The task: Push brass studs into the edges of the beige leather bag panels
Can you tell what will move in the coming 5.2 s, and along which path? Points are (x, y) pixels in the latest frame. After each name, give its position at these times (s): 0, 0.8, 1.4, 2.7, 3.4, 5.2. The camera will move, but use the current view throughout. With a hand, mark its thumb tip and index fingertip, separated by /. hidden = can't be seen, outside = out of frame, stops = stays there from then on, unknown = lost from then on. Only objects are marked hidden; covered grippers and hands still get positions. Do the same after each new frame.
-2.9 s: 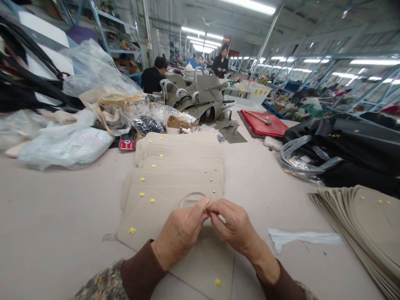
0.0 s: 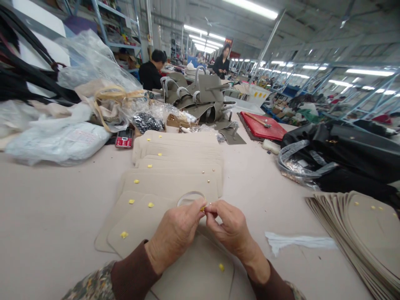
thin roll of tape: (191, 203) (182, 195) (182, 197) (190, 201) (193, 196) (186, 194)
left hand: (201, 214)/(206, 208) (194, 206)/(194, 210) (193, 207)/(194, 212) (202, 212)/(206, 196) (203, 207)/(203, 215) (196, 204)/(200, 203)
right hand: (213, 212)/(205, 215) (213, 201)/(213, 205) (212, 204)/(210, 203) (211, 210)/(203, 209) (212, 197)/(213, 203) (211, 208)/(209, 213)

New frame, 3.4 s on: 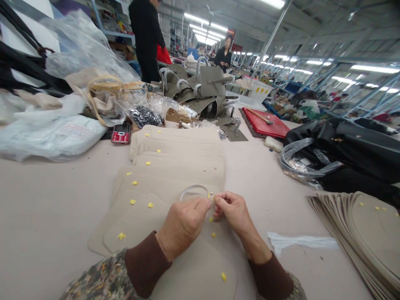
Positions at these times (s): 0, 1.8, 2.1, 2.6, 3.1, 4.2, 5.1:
thin roll of tape: (194, 196) (187, 193) (189, 197) (191, 197) (182, 187) (178, 186) (186, 192)
left hand: (204, 208)/(204, 215) (197, 204)/(201, 202) (199, 206)/(205, 193) (202, 207)/(205, 203) (196, 196)/(195, 202) (190, 194)/(191, 199) (198, 205)/(205, 197)
right hand: (214, 197)/(214, 202) (213, 207)/(210, 213) (213, 203)/(208, 201) (211, 207)/(204, 209) (214, 190)/(214, 194) (209, 193)/(207, 197) (214, 201)/(209, 197)

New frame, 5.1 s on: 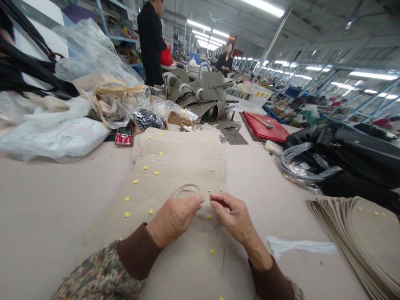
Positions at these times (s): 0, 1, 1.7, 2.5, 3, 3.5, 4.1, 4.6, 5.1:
thin roll of tape: (187, 194) (191, 197) (187, 193) (186, 192) (195, 199) (199, 203) (188, 190) (181, 179) (186, 189)
left hand: (198, 207)/(205, 199) (198, 210)/(200, 217) (197, 205)/(197, 207) (195, 204)/(197, 208) (206, 209)/(210, 194) (210, 211)/(209, 218) (200, 197)/(200, 200) (192, 189)/(194, 187) (196, 201)/(197, 204)
right hand: (214, 203)/(209, 200) (208, 200)/(209, 209) (210, 191)/(210, 196) (209, 191)/(208, 195) (217, 208)/(211, 203) (222, 214)/(215, 216) (225, 210)/(226, 216) (221, 208)/(223, 212) (221, 210)/(224, 213)

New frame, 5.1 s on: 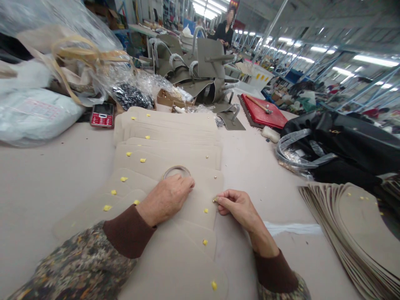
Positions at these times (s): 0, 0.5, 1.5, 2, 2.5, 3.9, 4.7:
thin roll of tape: (177, 177) (180, 180) hidden hidden (128, 277) (199, 177) (192, 179)

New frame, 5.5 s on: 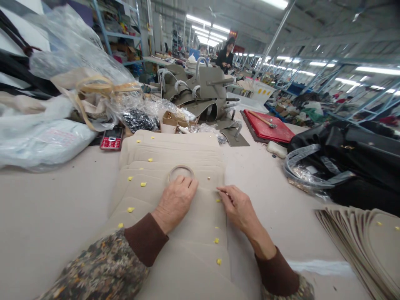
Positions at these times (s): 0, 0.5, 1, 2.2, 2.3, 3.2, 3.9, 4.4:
thin roll of tape: (181, 177) (167, 193) (152, 239) (188, 217) (190, 217) (182, 208) (182, 208) (187, 216)
left hand: (191, 188)/(194, 190) (180, 210)/(190, 209) (175, 266)/(190, 225) (204, 234)/(205, 247) (204, 236)/(206, 248) (193, 225)/(193, 228) (194, 223)/(199, 223) (201, 233)/(207, 214)
right hand: (222, 194)/(215, 191) (218, 197)/(209, 192) (200, 239)/(201, 232) (213, 225)/(212, 231) (216, 217)/(218, 222) (213, 211)/(215, 207) (212, 222)/(212, 231) (210, 230)/(201, 231)

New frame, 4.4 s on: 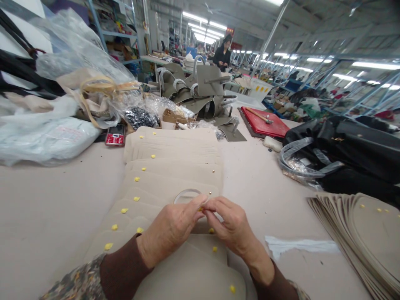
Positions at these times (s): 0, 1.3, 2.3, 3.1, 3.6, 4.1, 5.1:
thin roll of tape: (188, 200) (185, 194) (189, 194) (196, 191) (188, 185) (188, 187) (194, 194)
left hand: (201, 214)/(206, 198) (196, 210)/(197, 212) (202, 205)/(208, 188) (207, 198)/(206, 205) (199, 198)/(199, 201) (198, 198)/(199, 202) (204, 206)/(209, 194)
right hand: (209, 211)/(201, 212) (211, 192)/(211, 190) (212, 204)/(207, 198) (219, 192)/(219, 198) (216, 195)/(215, 200) (218, 198)/(216, 201) (212, 204)/(206, 207)

